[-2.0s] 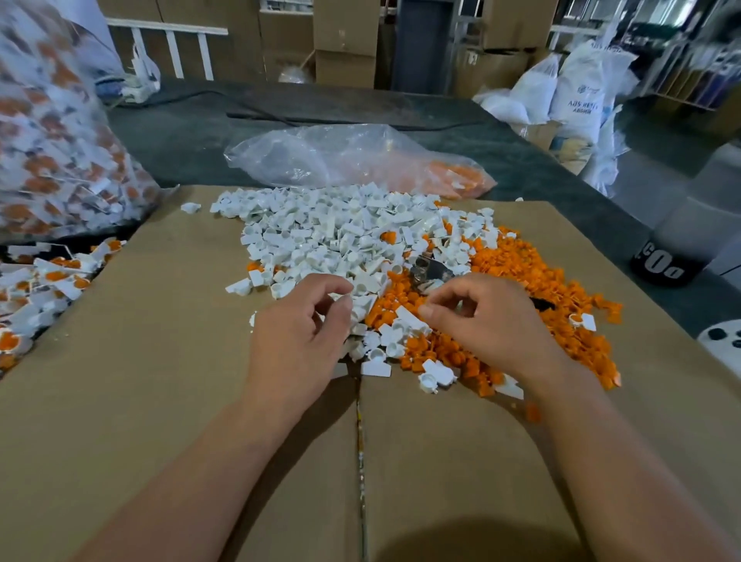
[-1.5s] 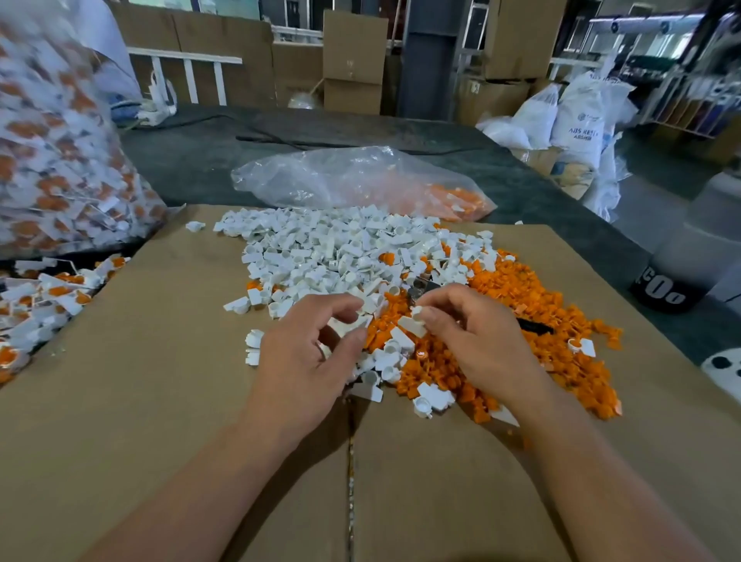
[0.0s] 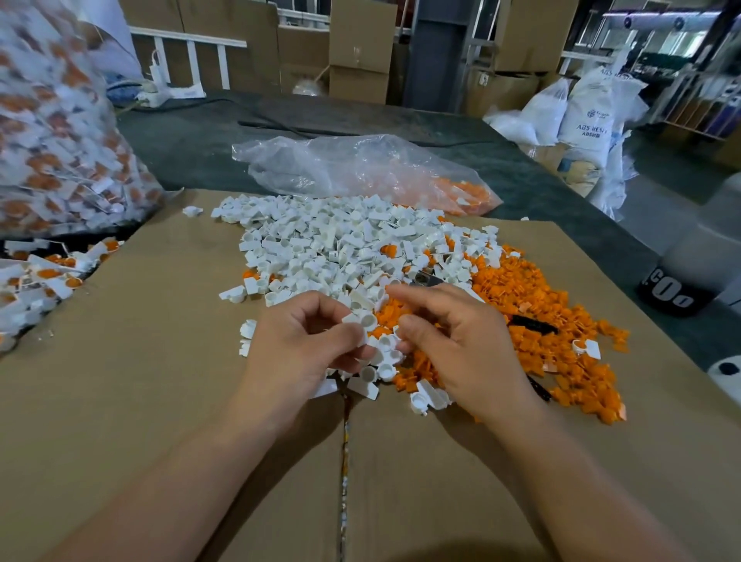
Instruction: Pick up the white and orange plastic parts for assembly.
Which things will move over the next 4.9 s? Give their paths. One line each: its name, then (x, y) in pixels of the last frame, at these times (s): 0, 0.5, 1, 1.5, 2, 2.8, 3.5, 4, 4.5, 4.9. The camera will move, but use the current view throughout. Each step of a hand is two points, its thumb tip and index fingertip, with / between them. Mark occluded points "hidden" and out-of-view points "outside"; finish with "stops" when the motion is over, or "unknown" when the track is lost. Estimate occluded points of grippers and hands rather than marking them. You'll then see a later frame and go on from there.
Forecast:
pliers with taped red and black handles: (438, 284) (438, 284) (438, 284) (438, 284) (438, 284) (438, 284) (438, 284) (438, 284) (458, 312) (463, 301)
white plastic part: (359, 323) (363, 326) (356, 322) (354, 320) (352, 323) (354, 324) (352, 323) (351, 318) (347, 314) (345, 307)
orange plastic part: hidden (376, 328) (372, 325) (370, 329) (369, 333) (368, 334) (367, 333) (363, 328) (360, 320) (358, 312)
left hand: (363, 330)/(356, 330) (368, 337)/(367, 336) (369, 327)/(367, 322) (375, 341)/(365, 330) (369, 344)/(364, 333) (374, 348)/(356, 338) (372, 349)/(354, 338) (360, 335)/(345, 329) (355, 328)/(340, 322) (360, 324)/(342, 316)
right hand: (393, 317)/(376, 285) (375, 330)/(377, 333) (363, 332)/(368, 320) (368, 337)/(363, 296) (368, 339)/(363, 293) (364, 345)/(354, 304) (360, 342)/(352, 300) (435, 303)/(439, 260) (452, 352)/(476, 287) (465, 328)/(477, 280)

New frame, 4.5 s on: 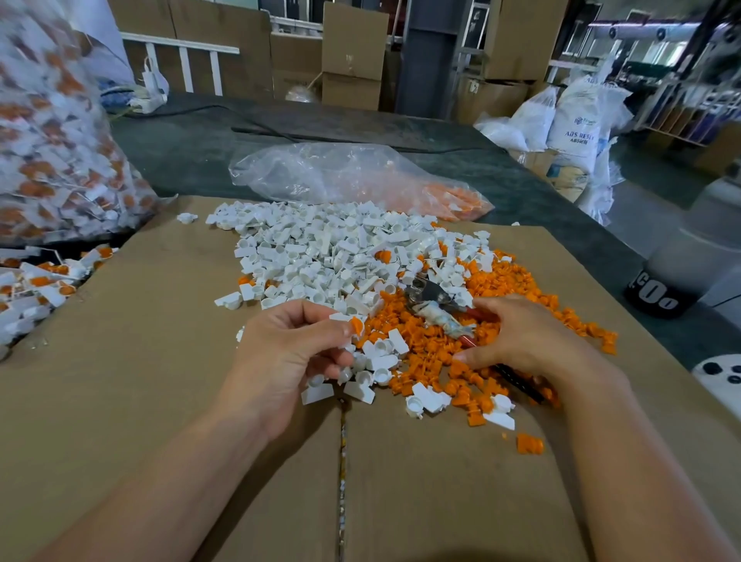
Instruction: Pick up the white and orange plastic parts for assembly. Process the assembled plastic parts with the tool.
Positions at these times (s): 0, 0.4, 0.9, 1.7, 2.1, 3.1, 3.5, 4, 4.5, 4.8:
pliers with taped red and black handles: (452, 316) (456, 305) (420, 287) (388, 306) (388, 311) (370, 316) (369, 317) (371, 311) (466, 291) (468, 305)
white plastic part: (344, 320) (342, 312) (321, 282) (309, 278) (313, 280) (301, 290) (301, 290) (303, 282) (150, 294) (68, 300)
orange plastic part: (357, 326) (354, 317) (338, 283) (330, 279) (330, 280) (319, 290) (318, 291) (320, 283) hidden hidden
left hand: (351, 333)/(336, 328) (356, 329)/(339, 322) (339, 289)/(330, 286) (331, 290)/(327, 284) (333, 292)/(335, 289) (322, 288)/(320, 292) (319, 290)/(316, 295) (324, 283)/(321, 287) (154, 292)/(174, 292) (326, 307)/(320, 301)
right hand: (447, 355)/(469, 291) (458, 332)/(469, 285) (432, 315)/(418, 273) (400, 332)/(391, 285) (395, 333)/(382, 294) (385, 338)/(385, 331) (381, 339)/(380, 327) (379, 336)/(388, 328) (449, 311)/(475, 271) (447, 329)/(480, 289)

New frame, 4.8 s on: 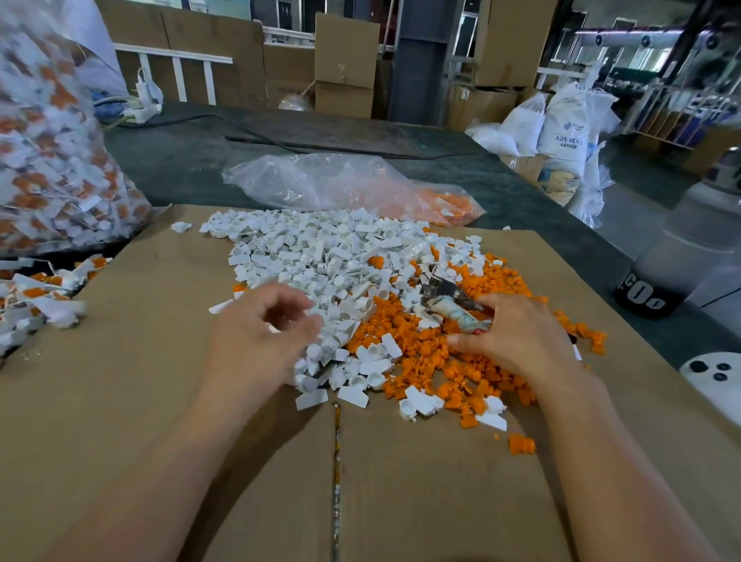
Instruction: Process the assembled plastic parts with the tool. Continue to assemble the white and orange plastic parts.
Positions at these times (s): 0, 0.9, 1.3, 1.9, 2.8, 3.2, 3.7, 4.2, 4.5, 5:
white plastic part: hidden hidden (339, 329) (354, 326) (359, 323) (359, 327) (358, 330) (349, 322) stops
orange plastic part: hidden hidden hidden (364, 318) (371, 319) (374, 320) (371, 325) (363, 328) (360, 333) (363, 334)
left hand: (319, 313)/(313, 307) (332, 316)/(343, 307) (349, 332)/(350, 297) (364, 339)/(373, 301) (357, 337)/(371, 304) (360, 343)/(373, 308) (361, 342)/(377, 311) (363, 339)/(359, 327) (360, 341)/(353, 334) (362, 347)/(360, 345)
right hand: (439, 332)/(472, 293) (420, 316)/(423, 283) (396, 346)/(393, 341) (368, 318)/(363, 317) (371, 325)/(368, 284) (374, 328)/(369, 294) (370, 335)/(364, 306) (361, 336)/(360, 304) (358, 341)/(355, 308) (357, 342)/(351, 305)

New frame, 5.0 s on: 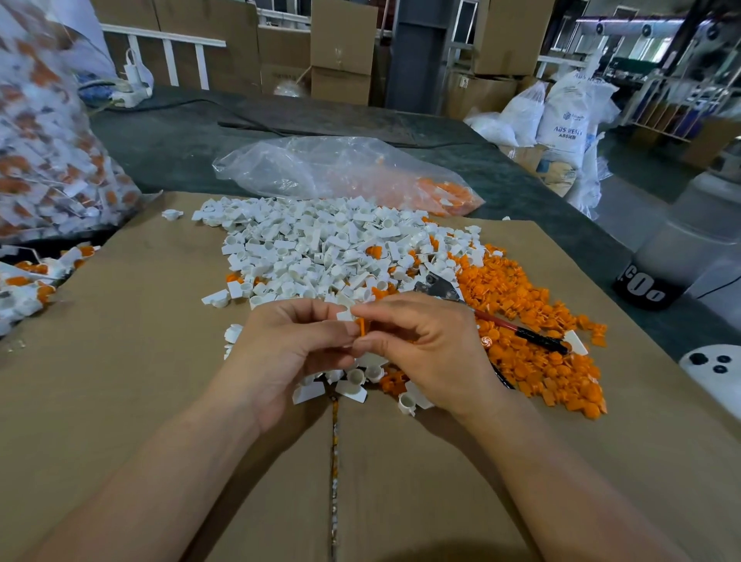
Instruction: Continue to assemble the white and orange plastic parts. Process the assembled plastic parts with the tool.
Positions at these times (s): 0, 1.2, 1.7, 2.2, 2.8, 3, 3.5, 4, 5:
pliers with taped red and black handles: (459, 300) (459, 300) (459, 300) (453, 313) (465, 289) (458, 271) (411, 279) (390, 295) (381, 310)
white plastic part: (346, 316) (347, 317) (345, 319) (346, 314) (336, 303) (323, 286) (313, 270) (318, 268) (314, 276)
orange plastic part: (361, 326) (362, 327) (360, 329) (359, 321) (345, 304) (333, 283) (323, 262) (327, 259) (325, 271)
left hand: (361, 339)/(358, 336) (358, 340)/(355, 336) (359, 341)/(357, 340) (360, 334)/(352, 328) (351, 317)/(341, 314) (339, 293)/(328, 295) (329, 272)/(322, 274) (340, 272)/(327, 275) (328, 279)/(327, 283)
right hand: (355, 333)/(349, 295) (356, 333)/(347, 301) (360, 335)/(348, 307) (452, 355)/(476, 299) (472, 313)/(488, 257) (474, 303)/(466, 248) (411, 301)/(414, 255) (391, 318)/(394, 281) (382, 334)/(397, 329)

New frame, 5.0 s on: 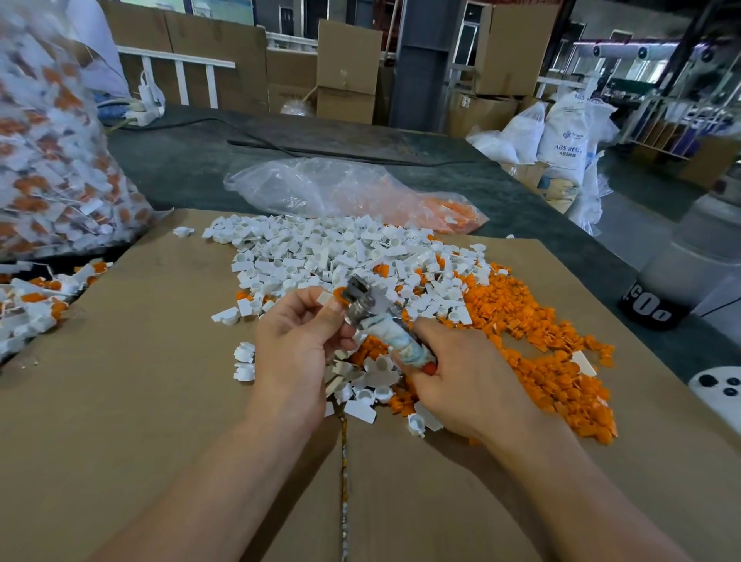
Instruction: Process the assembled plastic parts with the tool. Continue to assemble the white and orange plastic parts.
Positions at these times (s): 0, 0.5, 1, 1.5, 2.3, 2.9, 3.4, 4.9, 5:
pliers with taped red and black handles: (393, 333) (443, 298) (493, 308) (476, 320) (499, 331) stops
white plastic part: (326, 298) (268, 270) (64, 328) hidden hidden hidden hidden hidden hidden
orange plastic part: (340, 295) (256, 262) (147, 309) (41, 355) stops
white plastic part: hidden hidden hidden hidden (378, 350) (377, 341) (379, 339) (374, 325) (374, 324)
left hand: (338, 299)/(338, 304) (265, 263)/(270, 268) (185, 289)/(186, 287) (378, 341)/(376, 339) (386, 352)/(382, 354) (389, 359)/(388, 328) (395, 349)/(401, 310) (381, 330)/(400, 311) (381, 330)/(396, 315)
right hand: (391, 354)/(406, 350) (429, 319)/(445, 297) (467, 325)/(505, 301) (453, 339)/(494, 311) (399, 334)/(389, 313) (389, 327)/(394, 324) (383, 325)/(389, 329) (381, 338)/(383, 337) (379, 342)/(382, 330)

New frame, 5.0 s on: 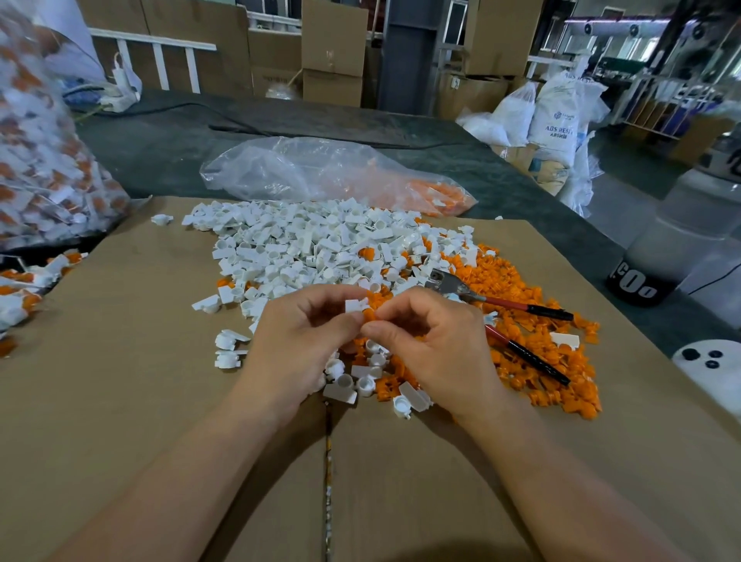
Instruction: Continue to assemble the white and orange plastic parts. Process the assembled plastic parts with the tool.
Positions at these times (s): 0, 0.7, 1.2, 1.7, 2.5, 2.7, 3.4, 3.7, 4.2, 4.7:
pliers with taped red and black handles: (479, 308) (479, 308) (479, 308) (479, 308) (479, 308) (479, 308) (479, 308) (463, 305) (460, 305) (441, 260)
white plastic part: (355, 306) (359, 314) (355, 316) (349, 311) (354, 324) (353, 320) (347, 310) (347, 309) (345, 300) (333, 283)
orange plastic part: (369, 314) (373, 320) (369, 324) (364, 318) (369, 332) (369, 328) (362, 316) (361, 315) (360, 307) (348, 283)
left hand: (363, 312)/(377, 296) (368, 339)/(368, 323) (370, 336)/(364, 329) (364, 334)/(356, 327) (364, 341)/(361, 340) (365, 338)/(362, 336) (362, 326)/(344, 341) (363, 325)/(345, 331) (360, 321)/(347, 314) (351, 294)/(341, 291)
right hand: (361, 324)/(364, 312) (368, 327)/(364, 290) (363, 333)/(356, 297) (365, 343)/(356, 293) (364, 339)/(353, 319) (364, 335)/(353, 309) (465, 318)/(494, 261) (461, 335)/(491, 285) (473, 327)/(485, 282) (474, 302)/(451, 261)

